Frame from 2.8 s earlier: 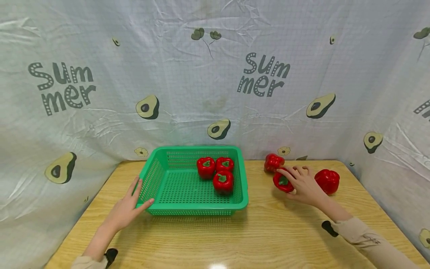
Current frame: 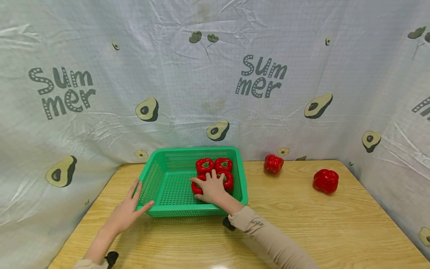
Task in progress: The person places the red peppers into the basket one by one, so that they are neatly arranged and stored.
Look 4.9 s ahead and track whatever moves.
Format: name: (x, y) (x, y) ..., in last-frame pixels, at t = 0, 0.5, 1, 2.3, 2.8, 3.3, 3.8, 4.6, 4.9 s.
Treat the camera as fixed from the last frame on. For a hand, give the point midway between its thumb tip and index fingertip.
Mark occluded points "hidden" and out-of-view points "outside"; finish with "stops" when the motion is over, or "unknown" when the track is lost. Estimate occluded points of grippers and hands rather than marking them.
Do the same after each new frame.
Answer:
red bell pepper: (273, 164) (273, 164) (273, 164) (273, 164) (273, 164) (272, 164) (272, 172) (272, 179) (273, 177)
right hand: (189, 187) (193, 186) (194, 182) (265, 162) (271, 152) (268, 154) (266, 167) (266, 176) (266, 175)

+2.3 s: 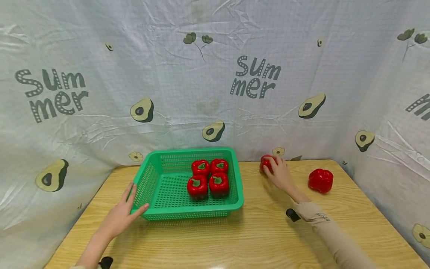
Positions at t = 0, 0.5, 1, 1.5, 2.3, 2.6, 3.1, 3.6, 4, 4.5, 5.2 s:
red bell pepper: (268, 164) (268, 164) (268, 165) (267, 173) (268, 179) (269, 177) (252, 160) (210, 150) (181, 157) (174, 165) (179, 170)
right hand: (261, 162) (267, 152) (263, 155) (262, 167) (262, 176) (262, 175) (245, 156) (203, 147) (175, 156) (168, 164) (171, 174)

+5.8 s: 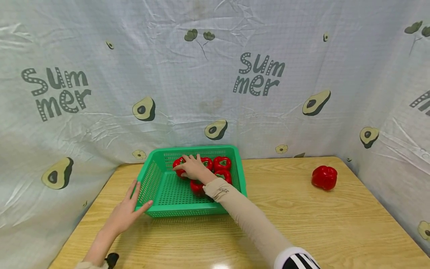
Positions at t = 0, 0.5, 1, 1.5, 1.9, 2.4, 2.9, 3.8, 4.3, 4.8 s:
red bell pepper: (324, 177) (324, 177) (324, 177) (324, 177) (324, 177) (324, 177) (322, 177) (313, 177) (294, 176) (274, 175)
right hand: (174, 172) (177, 167) (207, 164) (258, 167) (287, 173) (306, 175) (312, 178) (304, 178) (284, 175) (267, 174)

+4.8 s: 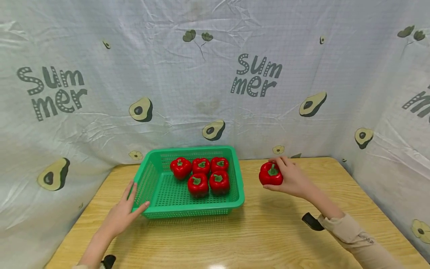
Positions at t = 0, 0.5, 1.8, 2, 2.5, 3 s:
red bell pepper: (271, 174) (240, 174) (173, 185) (174, 185) (177, 185) (178, 185)
right hand: (264, 174) (231, 175) (166, 183) (167, 183) (168, 187) (172, 184)

